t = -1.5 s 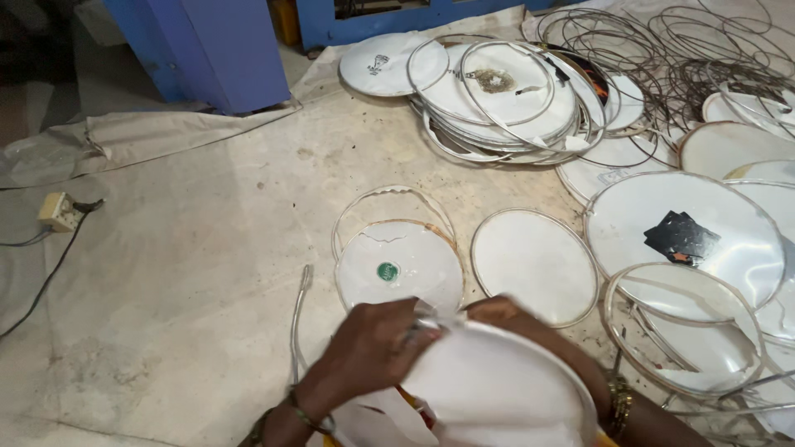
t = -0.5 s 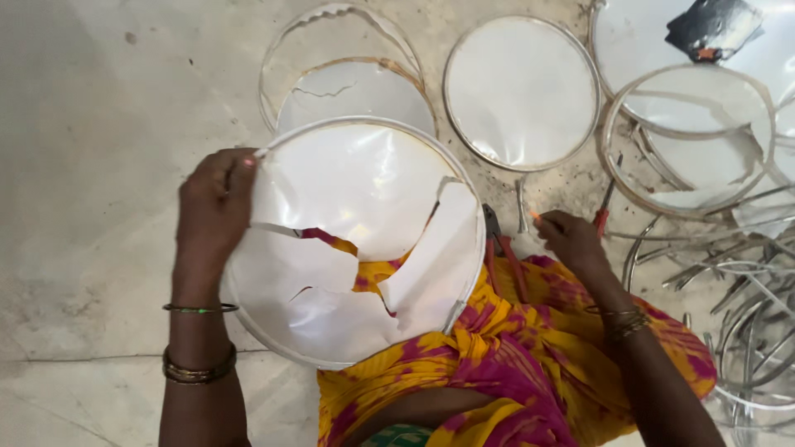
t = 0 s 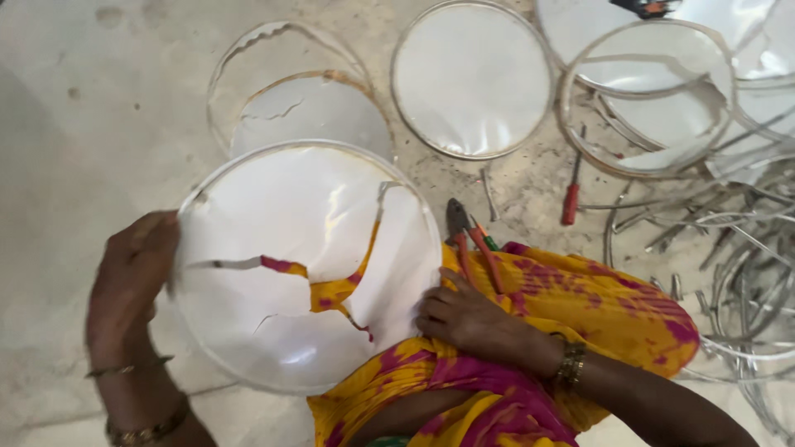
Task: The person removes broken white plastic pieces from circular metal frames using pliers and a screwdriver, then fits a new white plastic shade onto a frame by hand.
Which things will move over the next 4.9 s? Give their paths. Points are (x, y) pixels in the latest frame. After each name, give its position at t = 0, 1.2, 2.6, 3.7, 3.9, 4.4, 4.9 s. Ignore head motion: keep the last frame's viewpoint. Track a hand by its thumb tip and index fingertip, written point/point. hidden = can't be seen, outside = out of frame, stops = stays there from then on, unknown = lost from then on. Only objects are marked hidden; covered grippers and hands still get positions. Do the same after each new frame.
torn white plastic disc: (308, 267) (326, 270) (479, 183) (497, 76) (534, 9) (532, 70) (536, 156)
dark metal wire ring: (308, 267) (326, 270) (477, 118) outside outside outside (559, 98)
left hand: (170, 218)/(184, 220) (223, 198)/(201, 189) (528, 186)/(524, 183) (540, 216)/(543, 191) (491, 165)/(496, 137) outside (460, 75)/(477, 50)

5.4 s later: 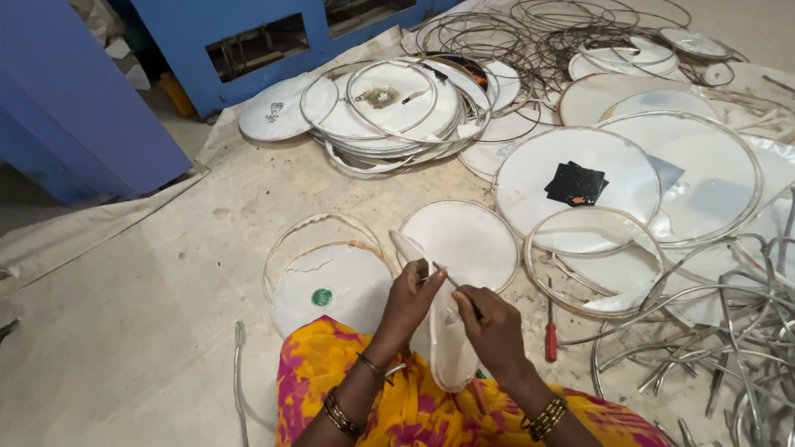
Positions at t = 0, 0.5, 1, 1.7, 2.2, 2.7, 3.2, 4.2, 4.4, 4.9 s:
torn white plastic disc: (445, 325) (421, 311) (376, 259) (355, 239) (418, 237) (429, 303) (382, 282) (285, 316) stops
dark metal wire ring: (447, 283) (459, 280) (590, 230) (599, 192) (589, 186) (573, 239) (687, 180) (418, 237) (433, 171) hidden
left hand: (441, 274)/(430, 276) (373, 268)/(377, 271) (276, 264)/(286, 262) (215, 251)/(227, 246) (311, 219)/(298, 205) (438, 228)/(422, 221) (344, 224)/(330, 222) (393, 326)/(386, 316) (389, 332)/(383, 322) (387, 338)/(381, 331)
right hand: (457, 297)/(459, 290) (521, 279)/(521, 272) (721, 246)/(711, 246) (754, 220)/(742, 219) (717, 241)/(703, 237) (711, 276)/(712, 270) outside (529, 203)/(503, 196) (554, 108)/(536, 99) (558, 229)/(563, 220)

